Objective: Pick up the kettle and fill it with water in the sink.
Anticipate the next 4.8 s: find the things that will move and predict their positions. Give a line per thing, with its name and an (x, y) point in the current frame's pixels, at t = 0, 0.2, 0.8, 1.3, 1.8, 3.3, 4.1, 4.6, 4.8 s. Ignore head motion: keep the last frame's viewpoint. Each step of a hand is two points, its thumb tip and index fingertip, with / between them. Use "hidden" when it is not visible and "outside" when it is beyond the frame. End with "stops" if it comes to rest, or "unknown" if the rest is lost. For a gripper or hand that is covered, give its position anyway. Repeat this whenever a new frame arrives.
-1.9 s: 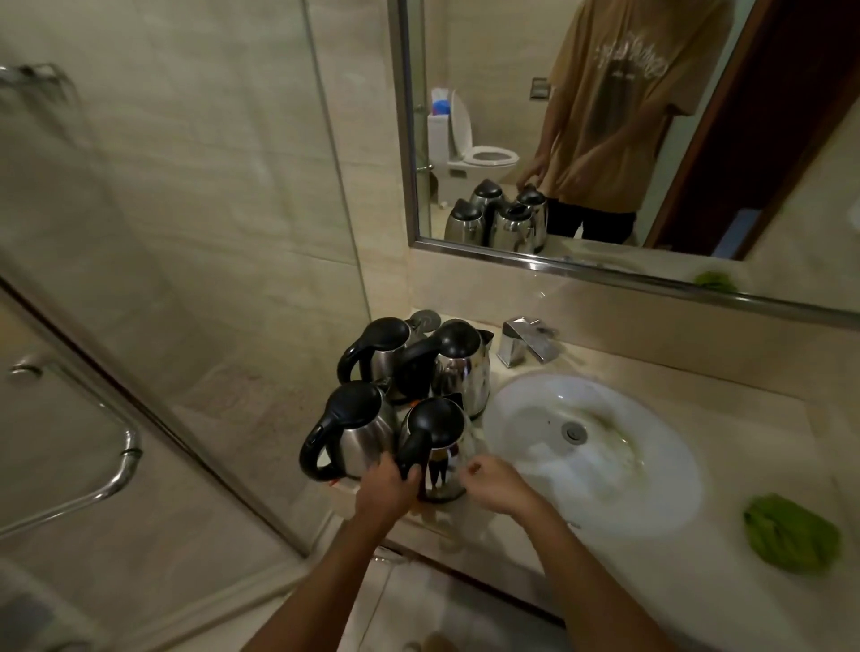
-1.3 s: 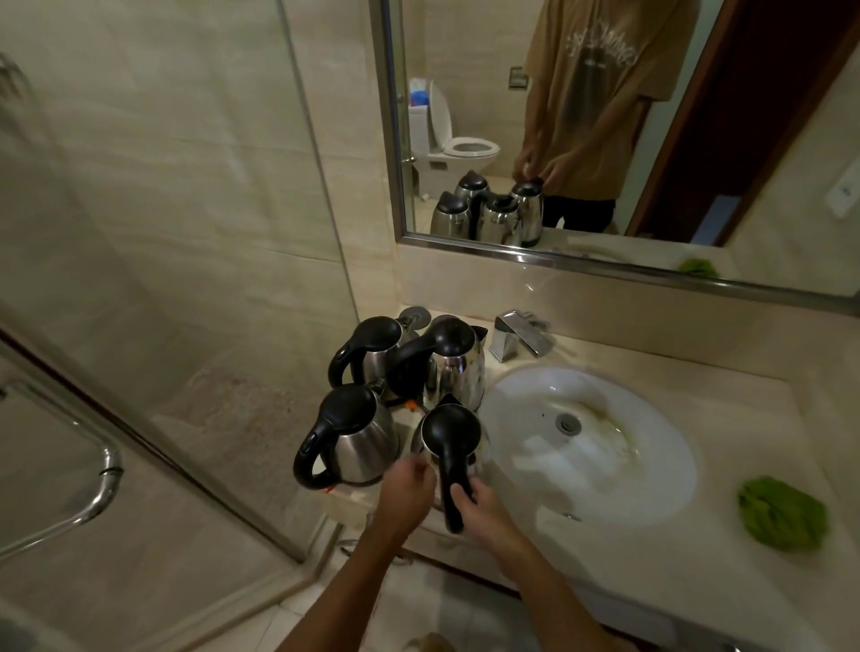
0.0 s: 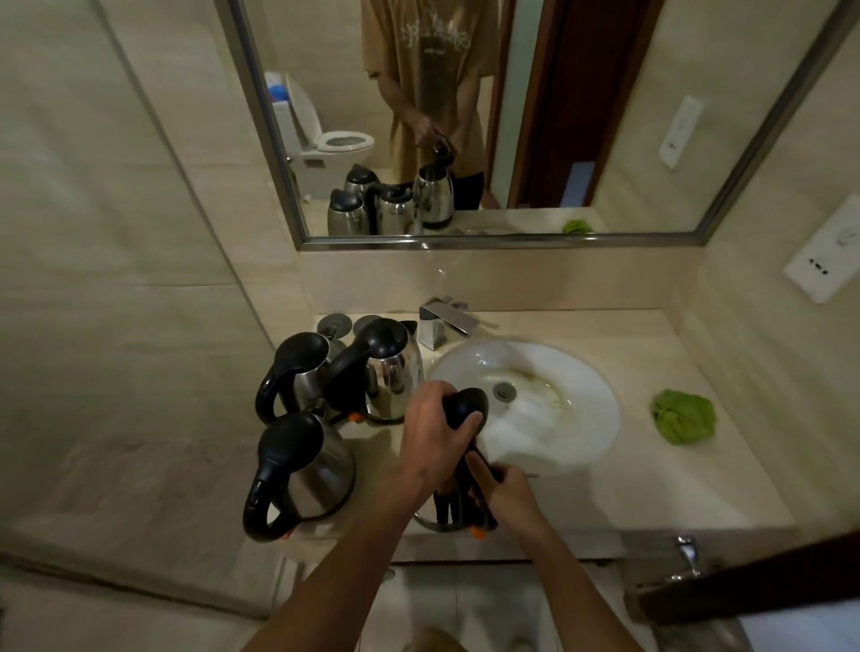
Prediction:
steel kettle with black lid and handle: (451, 475) (459, 473) (498, 417) (521, 376) (506, 378) (490, 380) stops
left hand: (476, 413)/(457, 396) (489, 400)/(467, 380) (520, 346)/(502, 337) (488, 321)/(485, 313) (472, 316)/(465, 303) (470, 364)/(472, 366) (462, 373)/(469, 381) (464, 369)/(467, 377) (465, 368)/(468, 374)
right hand: (467, 452)/(467, 485) (476, 442)/(479, 482) (500, 420)/(507, 421) (532, 383)/(541, 382) (517, 385)/(524, 383) (498, 379)/(501, 382) stops

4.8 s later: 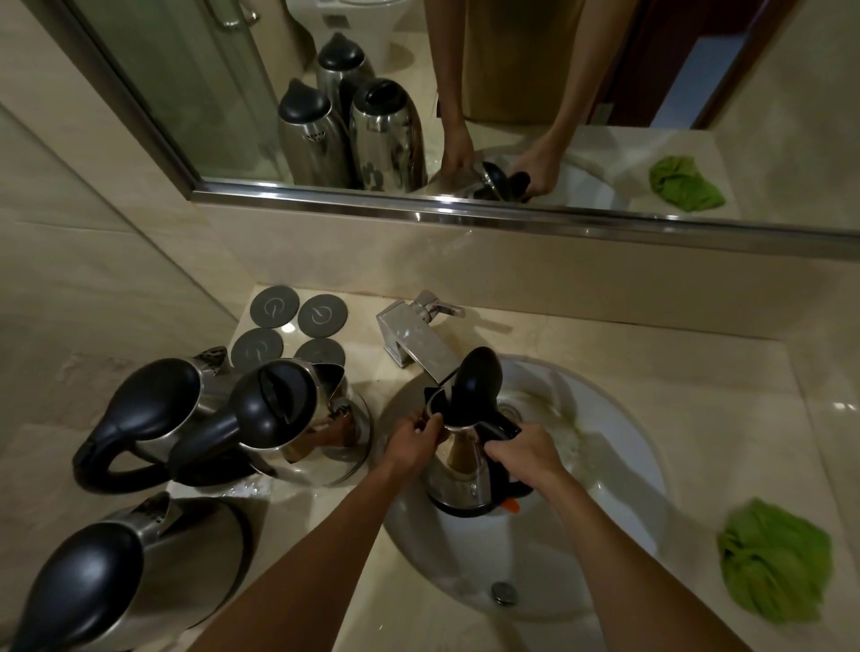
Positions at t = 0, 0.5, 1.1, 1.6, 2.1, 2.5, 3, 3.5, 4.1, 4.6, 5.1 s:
left hand: (437, 415)/(443, 419) (456, 424)/(450, 422) (463, 438)/(455, 421) (461, 439)/(451, 426) (461, 438)/(449, 424) (466, 435)/(449, 426) (468, 446)/(459, 430) (472, 448)/(451, 426) stops

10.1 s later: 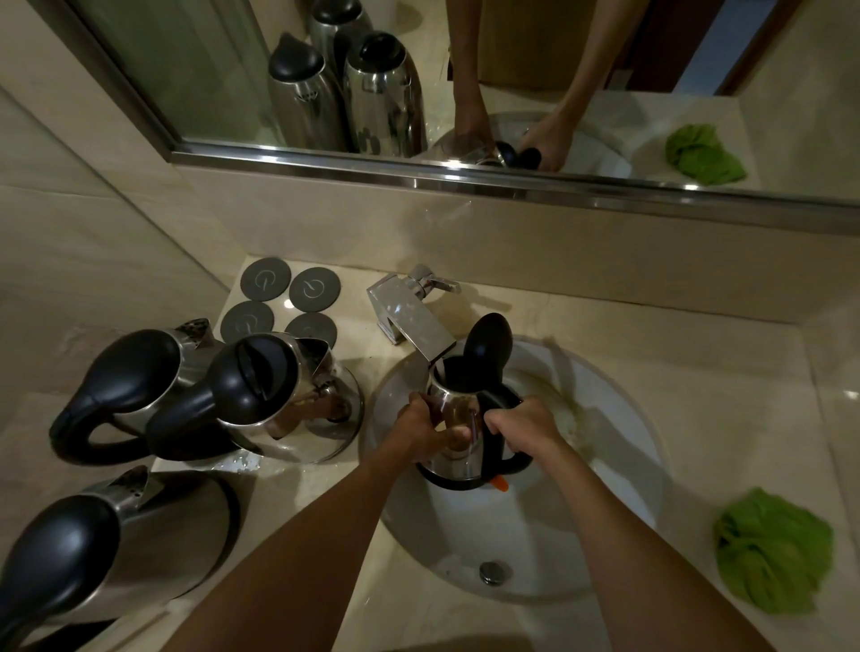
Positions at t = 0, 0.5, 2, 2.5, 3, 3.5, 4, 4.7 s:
right hand: (489, 427)/(493, 422) (493, 425)/(498, 421) (486, 416)/(492, 407) stops

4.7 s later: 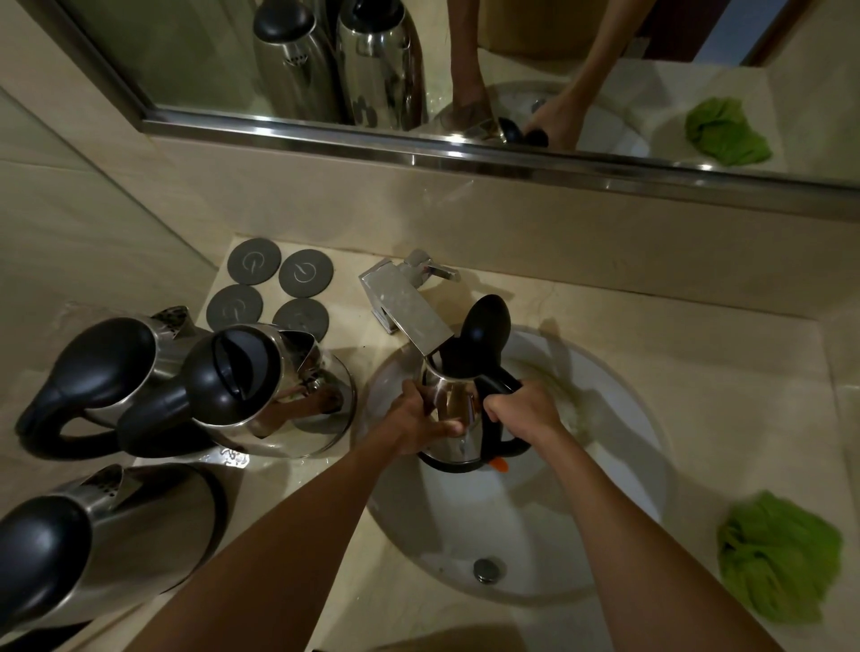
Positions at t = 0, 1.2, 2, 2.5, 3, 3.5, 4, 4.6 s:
left hand: (459, 426)/(431, 388) (456, 429)/(431, 389) (458, 428)/(430, 388) (458, 427)/(429, 389) (453, 434)/(429, 395) stops
right hand: (490, 413)/(495, 403) (491, 413)/(495, 401) (491, 415)/(495, 406) (492, 417)/(496, 411) (490, 429)/(492, 417) stops

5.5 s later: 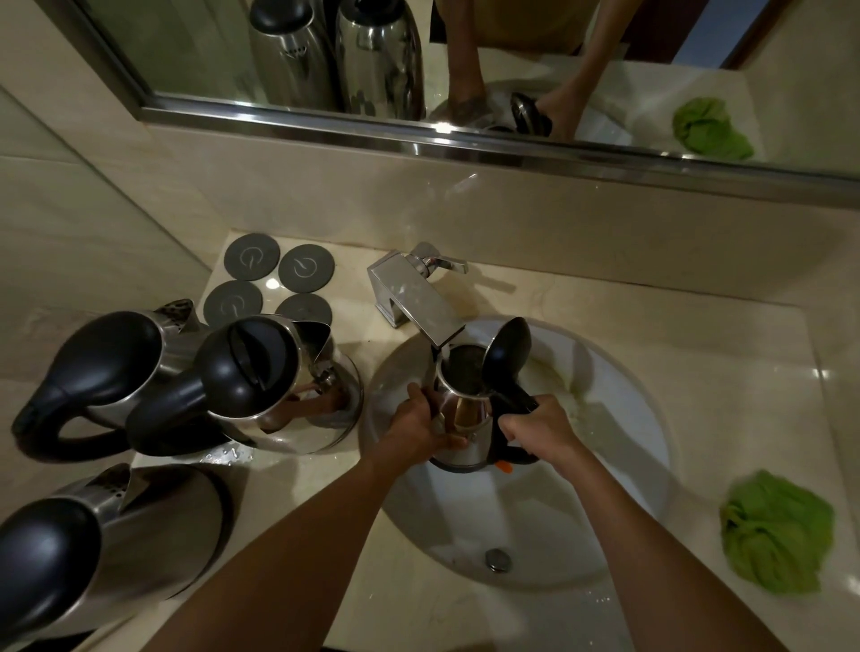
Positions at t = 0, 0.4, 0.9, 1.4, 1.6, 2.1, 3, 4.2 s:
steel kettle with black lid and handle: (468, 407) (467, 407) (468, 405) (471, 404) (470, 403) (470, 404) (476, 404) (784, 372)
left hand: (463, 440)/(432, 394) (462, 441)/(429, 393) (462, 438)/(430, 390) (463, 434)/(432, 388) (464, 433)/(431, 383) (462, 437)/(431, 393) (480, 416)/(454, 357) (795, 401)/(779, 309)
right hand: (505, 429)/(508, 424) (503, 429)/(508, 423) (504, 429)/(509, 419) (509, 429)/(514, 425) (510, 427)/(515, 421) (512, 427)/(514, 422) (518, 432)/(526, 424) (815, 442)/outside

